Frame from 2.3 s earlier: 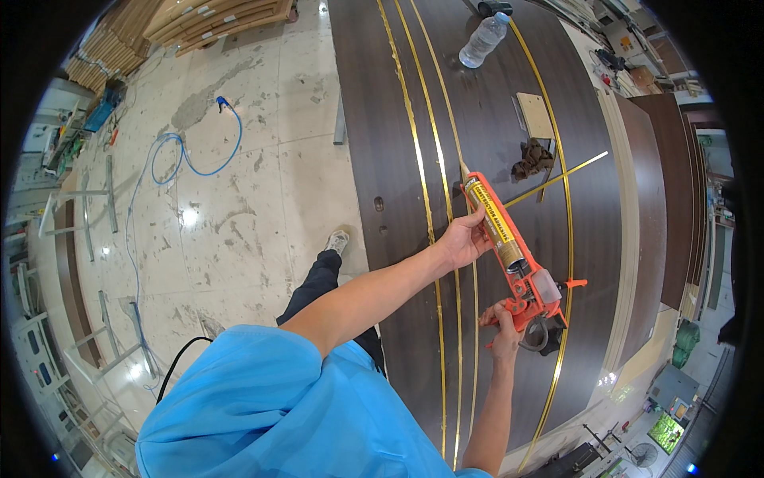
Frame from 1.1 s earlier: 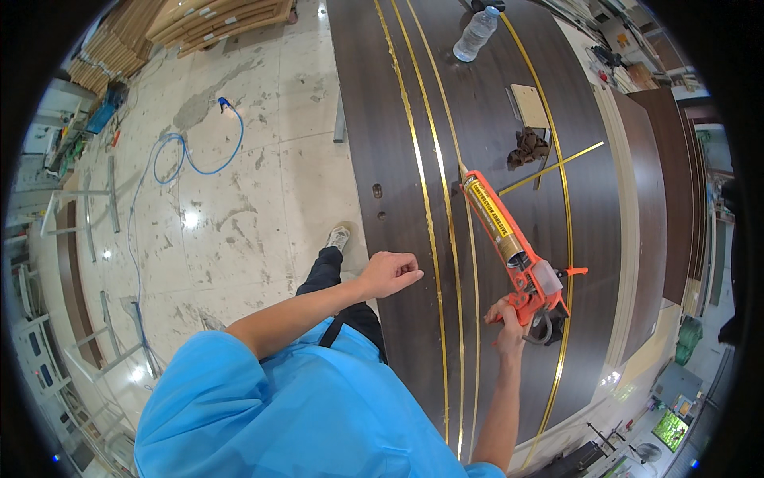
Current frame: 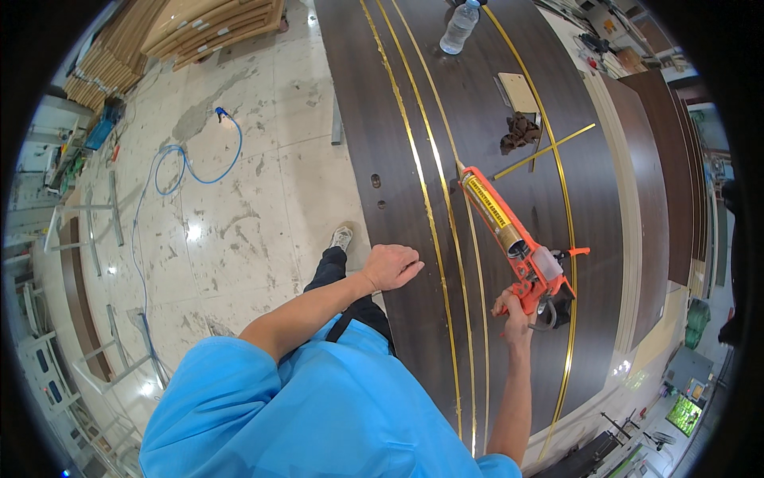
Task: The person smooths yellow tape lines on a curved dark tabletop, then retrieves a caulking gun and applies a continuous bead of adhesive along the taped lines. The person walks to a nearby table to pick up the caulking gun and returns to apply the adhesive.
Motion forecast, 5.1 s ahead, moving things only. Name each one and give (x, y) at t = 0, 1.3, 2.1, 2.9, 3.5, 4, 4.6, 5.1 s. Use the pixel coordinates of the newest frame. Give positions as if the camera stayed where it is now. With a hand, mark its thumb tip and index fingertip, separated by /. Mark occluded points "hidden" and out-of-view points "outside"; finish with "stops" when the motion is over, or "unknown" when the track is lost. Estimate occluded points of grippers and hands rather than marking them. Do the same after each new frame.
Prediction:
orange caulking gun: (511, 240) (512, 256) (512, 264) (513, 274) (513, 279) (512, 283) (519, 282) (520, 285)
right hand: (509, 293)/(506, 299) (509, 309)/(506, 314) (507, 316)/(507, 317) (508, 325)/(507, 327) (509, 332)/(506, 336) (509, 335)/(507, 337) (513, 330)/(511, 334) (513, 332)/(513, 334)

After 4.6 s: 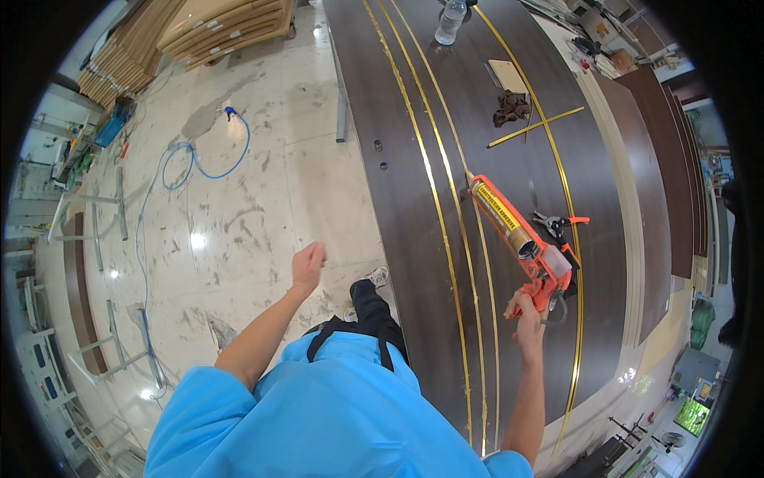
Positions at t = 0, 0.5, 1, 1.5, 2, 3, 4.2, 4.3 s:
orange caulking gun: (522, 241) (523, 244) (526, 251) (526, 257) (527, 263) (529, 271) (530, 284) (530, 284)
left hand: (321, 245)/(323, 257) (278, 309)/(284, 323) (286, 300)/(293, 317) (289, 301)/(295, 316) (289, 303)/(295, 319) (287, 310)/(294, 326) stops
right hand: (521, 292)/(519, 296) (521, 295)/(521, 297) (525, 302)/(524, 302) (526, 307)/(523, 311) (525, 313)/(524, 315) (526, 321)/(525, 322) (526, 330)/(525, 334) (526, 331)/(525, 334)

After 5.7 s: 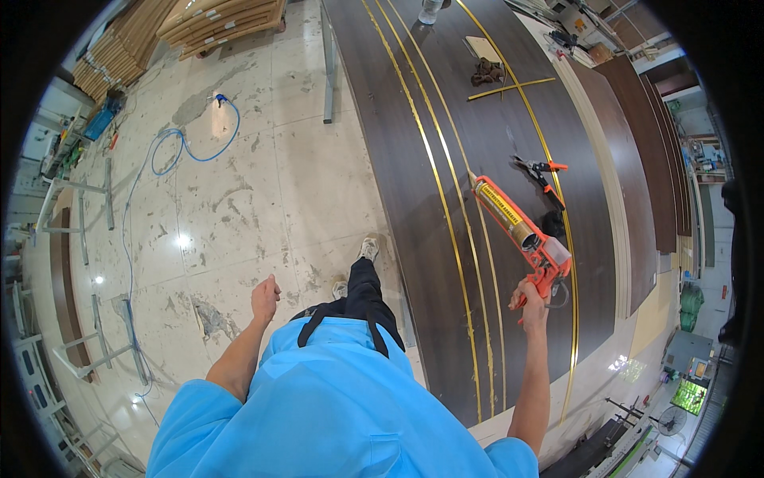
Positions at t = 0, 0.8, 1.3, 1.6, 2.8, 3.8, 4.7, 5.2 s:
orange caulking gun: (523, 235) (524, 238) (523, 239) (524, 240) (525, 249) (528, 259) (530, 270) (530, 275)
left hand: (270, 275)/(278, 293) (263, 283)/(270, 301) (269, 289)/(276, 308) (270, 292)/(277, 310) (277, 299)/(285, 317) (282, 306)/(290, 324) (285, 311)/(293, 328) (288, 314)/(295, 331)
right hand: (525, 283)/(524, 286) (525, 285)/(523, 289) (524, 287)/(523, 292) (525, 289)/(523, 294) (528, 297)/(526, 301) (530, 305)/(528, 311) (529, 315)/(527, 319) (530, 319)/(528, 324)

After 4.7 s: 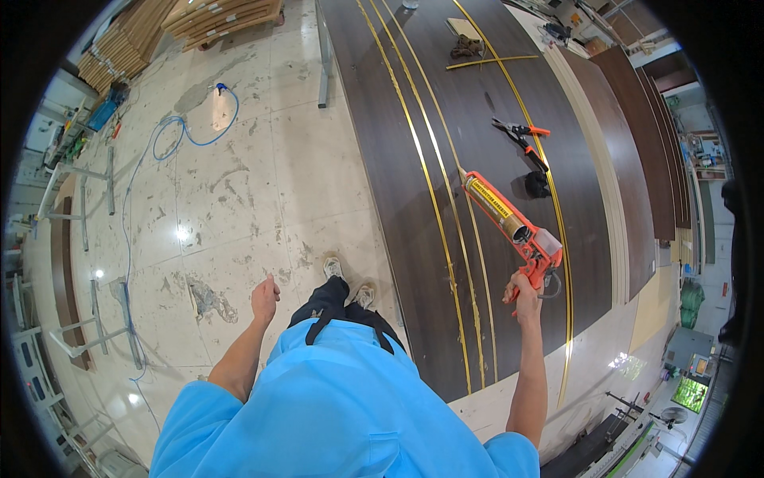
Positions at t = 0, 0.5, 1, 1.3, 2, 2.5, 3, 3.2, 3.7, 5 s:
orange caulking gun: (514, 227) (516, 232) (517, 238) (518, 243) (518, 249) (520, 254) (520, 256) (519, 256) (520, 259) (523, 270)
left hand: (269, 275)/(277, 294) (273, 278)/(280, 298) (274, 279)/(281, 297) (275, 281)/(281, 300) (275, 288)/(283, 305) (279, 300)/(287, 318) (265, 303)/(274, 319) (261, 317)/(271, 333) (265, 328)/(275, 342) (273, 327)/(283, 342)
right hand: (517, 274)/(516, 279) (518, 279)/(517, 284) (519, 286)/(518, 290) (520, 289)/(519, 294) (520, 297)/(519, 301) (520, 302)/(519, 307) (521, 301)/(520, 308) (520, 300)/(519, 308) (521, 303)/(519, 310) (524, 313)/(522, 321)

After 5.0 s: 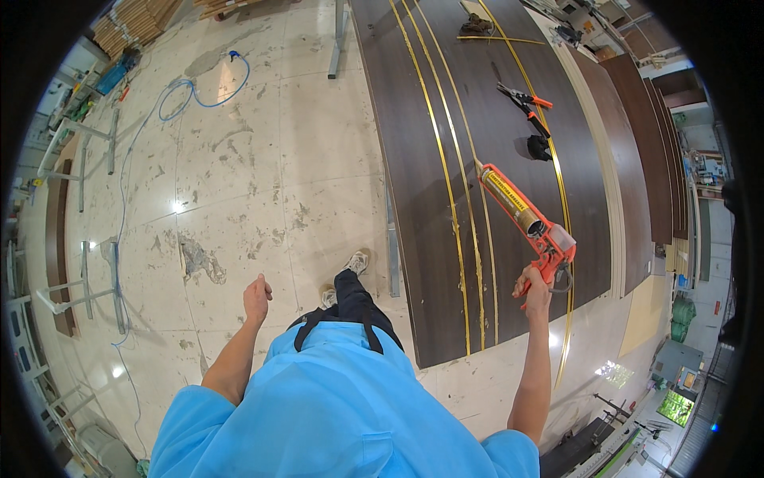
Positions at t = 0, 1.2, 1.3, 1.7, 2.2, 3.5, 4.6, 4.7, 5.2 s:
orange caulking gun: (529, 221) (530, 233) (530, 234) (530, 240) (530, 245) (533, 251) (534, 260) (535, 260) (534, 268)
left hand: (260, 274)/(269, 293) (262, 276)/(271, 295) (262, 277)/(271, 296) (262, 281)/(272, 299) (262, 284)/(271, 301) (261, 308)/(270, 324) (274, 313)/(283, 329) stops
right hand: (529, 268)/(527, 277) (529, 280)/(527, 289) (529, 281)/(527, 290) (529, 286)/(526, 293) (529, 290)/(527, 298) (529, 295)/(527, 303) (531, 304)/(529, 313) (531, 305)/(529, 314) (532, 311)/(530, 320)

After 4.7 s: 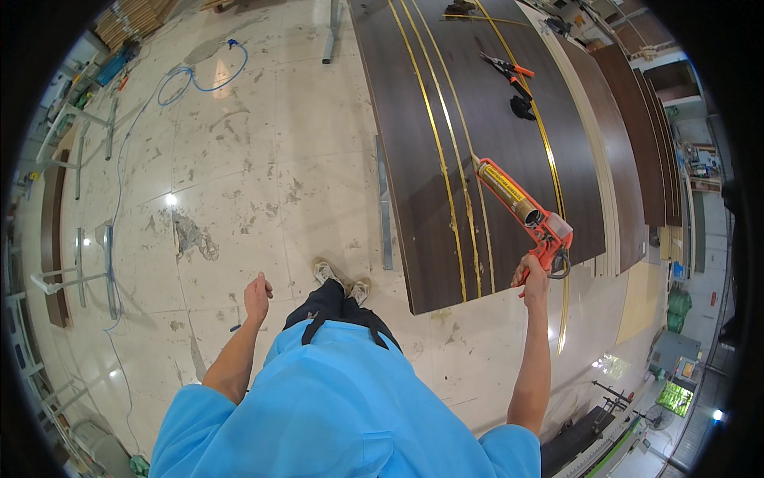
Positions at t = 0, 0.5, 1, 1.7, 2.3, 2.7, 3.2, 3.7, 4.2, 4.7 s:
orange caulking gun: (526, 210) (527, 219) (528, 223) (528, 229) (528, 236) (529, 239) (529, 246) (529, 251) (529, 254) (529, 259)
left hand: (260, 272)/(269, 291) (264, 272)/(272, 290) (266, 276)/(276, 294) (271, 283)/(280, 302) (272, 284)/(281, 302) (272, 285)/(281, 303) (273, 287)/(281, 305) (275, 289)/(283, 307) (275, 293)/(284, 309) (276, 296)/(285, 313)
right hand: (526, 258)/(525, 268) (527, 265)/(527, 275) (527, 269)/(526, 276) (528, 275)/(527, 283) (527, 280)/(525, 288) (527, 286)/(526, 292) (527, 292)/(525, 299) (527, 297)/(525, 303) (526, 299)/(525, 304) (526, 304)/(525, 309)

